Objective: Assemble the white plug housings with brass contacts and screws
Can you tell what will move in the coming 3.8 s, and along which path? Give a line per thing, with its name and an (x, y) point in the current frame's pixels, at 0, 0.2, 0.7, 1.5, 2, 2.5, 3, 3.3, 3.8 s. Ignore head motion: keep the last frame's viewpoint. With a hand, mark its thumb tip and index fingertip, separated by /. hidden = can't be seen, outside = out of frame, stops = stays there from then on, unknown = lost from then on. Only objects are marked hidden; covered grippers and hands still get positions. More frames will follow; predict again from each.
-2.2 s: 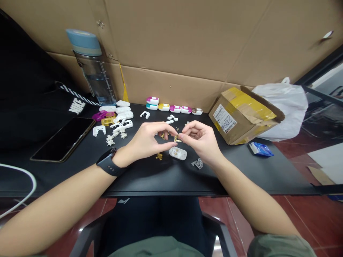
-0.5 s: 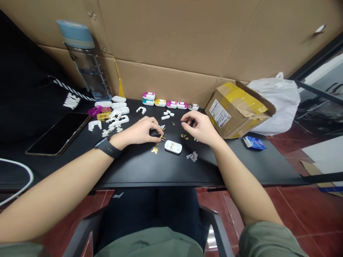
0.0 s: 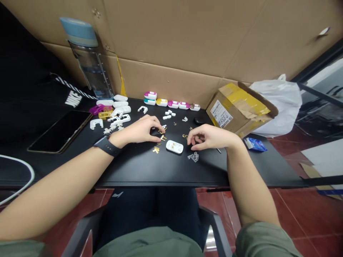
small white plastic contact holder: hidden hidden hidden hidden hidden hidden (159, 122) (169, 126) (172, 125)
left hand: (161, 140)/(165, 133) (153, 132)/(158, 122) (131, 106)/(136, 105) (119, 107)/(125, 103) (120, 127)/(123, 124) (122, 126)/(119, 121) (158, 122)/(158, 121) (169, 125)/(169, 125) (161, 121)/(162, 120)
right hand: (192, 150)/(190, 148) (188, 145)/(187, 143) (194, 124)/(190, 123) (193, 123)/(190, 119) (192, 124)/(189, 120) (191, 125)/(189, 120) (182, 127)/(179, 121) (170, 133)/(168, 125) (173, 129)/(172, 127)

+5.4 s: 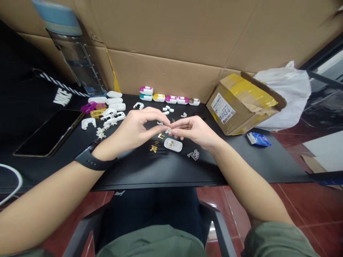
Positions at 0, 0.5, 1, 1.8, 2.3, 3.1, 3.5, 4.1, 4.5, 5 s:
small white plastic contact holder: (168, 131) (167, 134) (169, 133) (185, 114) (173, 130) (155, 114) (158, 120) (161, 124) (163, 126) (170, 131)
left hand: (169, 128)/(170, 128) (169, 133)/(171, 132) (169, 133)/(170, 130) (154, 123)/(159, 117) (171, 133)/(174, 120) (156, 117)/(159, 108) (159, 122)/(163, 115) (160, 126)/(166, 119) (163, 129)/(168, 120) (171, 136)/(173, 123)
right hand: (169, 133)/(166, 129) (169, 136)/(166, 132) (169, 137)/(166, 132) (187, 115)/(185, 114) (175, 132)/(170, 130) (180, 125)/(176, 123) (196, 123)/(190, 123) (200, 133)/(198, 136) (190, 128)/(190, 131) (173, 128)/(172, 132)

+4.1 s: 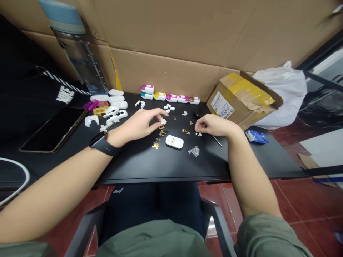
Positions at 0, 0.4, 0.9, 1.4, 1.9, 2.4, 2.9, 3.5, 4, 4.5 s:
small white plastic contact holder: (163, 121) (165, 123) (171, 129) (171, 127) (172, 127) (173, 126) (170, 126) (171, 128) (170, 126) (160, 114)
left hand: (162, 124)/(167, 117) (165, 126)/(169, 118) (173, 133)/(174, 121) (173, 133)/(174, 118) (175, 132)/(174, 118) (173, 130)/(175, 119) (173, 129)/(172, 126) (173, 132)/(174, 126) (172, 131)/(173, 125) (166, 118)/(164, 113)
right hand: (200, 131)/(198, 134) (191, 126)/(191, 129) (174, 126)/(173, 129) (174, 126)/(172, 130) (175, 125)/(172, 125) (185, 118)/(178, 119) (187, 115)/(182, 117) (186, 116)/(181, 118) (187, 116)/(183, 117) (188, 119)/(183, 119)

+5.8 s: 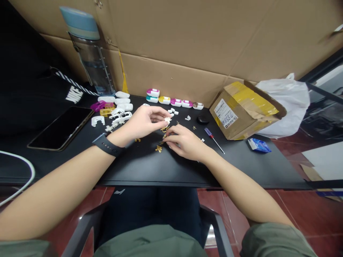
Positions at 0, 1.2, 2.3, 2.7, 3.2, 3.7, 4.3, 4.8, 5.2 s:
small white plastic contact holder: (168, 120) (169, 121) (168, 121) (157, 105) (131, 79) (127, 78) (161, 118) (167, 125) (171, 130)
left hand: (169, 125)/(171, 119) (171, 125)/(172, 120) (171, 125)/(171, 121) (161, 110)/(160, 104) (143, 87)/(135, 78) (139, 87)/(130, 75) (165, 122)/(163, 117) (170, 129)/(169, 124) (174, 135)/(171, 129)
right hand: (167, 142)/(163, 144) (166, 144)/(167, 147) (187, 133)/(187, 133) (189, 125)/(186, 121) (195, 118)/(193, 116) (201, 111)/(198, 110) (200, 110)/(201, 109) (190, 120)/(187, 120) (177, 128)/(175, 130)

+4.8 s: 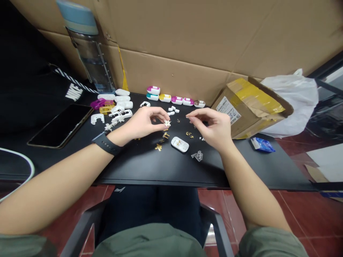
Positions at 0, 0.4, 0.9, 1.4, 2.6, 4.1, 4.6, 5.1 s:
U-shaped brass contact: (166, 136) (166, 136) (166, 136) (166, 136) (166, 136) (163, 136) (172, 131) (177, 130)
small white plastic contact holder: (167, 123) (172, 128) (171, 129) (171, 128) (167, 119) stops
left hand: (170, 127)/(169, 122) (174, 133)/(171, 127) (175, 134)/(173, 128) (175, 134)/(173, 127) (171, 125)/(168, 117) stops
right hand: (190, 118)/(188, 118) (177, 126)/(175, 129) (176, 128)/(173, 130) (175, 128)/(173, 131) (188, 120)/(181, 119) (163, 136)/(165, 135) (171, 134)/(173, 131) (175, 135)/(173, 131)

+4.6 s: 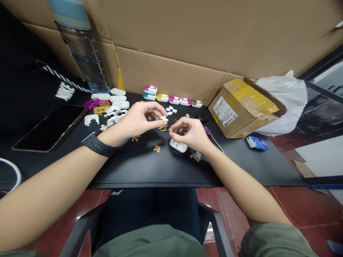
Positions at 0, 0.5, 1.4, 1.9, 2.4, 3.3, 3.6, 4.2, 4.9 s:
U-shaped brass contact: (171, 131) (176, 131) (175, 130) (175, 129) (174, 130) hidden hidden hidden (176, 120)
small white plastic contact holder: (165, 119) (165, 120) (166, 124) (169, 128) (171, 130) (173, 134) (174, 129) (177, 124) (175, 119)
left hand: (169, 124)/(166, 117) (168, 125)/(166, 117) (169, 128)/(168, 123) (170, 131)/(170, 126) (170, 132)/(169, 131) (171, 135)/(172, 135) (174, 136)/(175, 129) (183, 133)/(174, 120) (176, 126)/(173, 116)
right hand: (170, 135)/(171, 131) (174, 136)/(172, 132) (172, 136)/(172, 131) (170, 136)/(175, 126) (170, 138)/(175, 125) (168, 143)/(172, 130) (169, 136)/(173, 126) (170, 131)/(179, 128) (177, 125)/(176, 122)

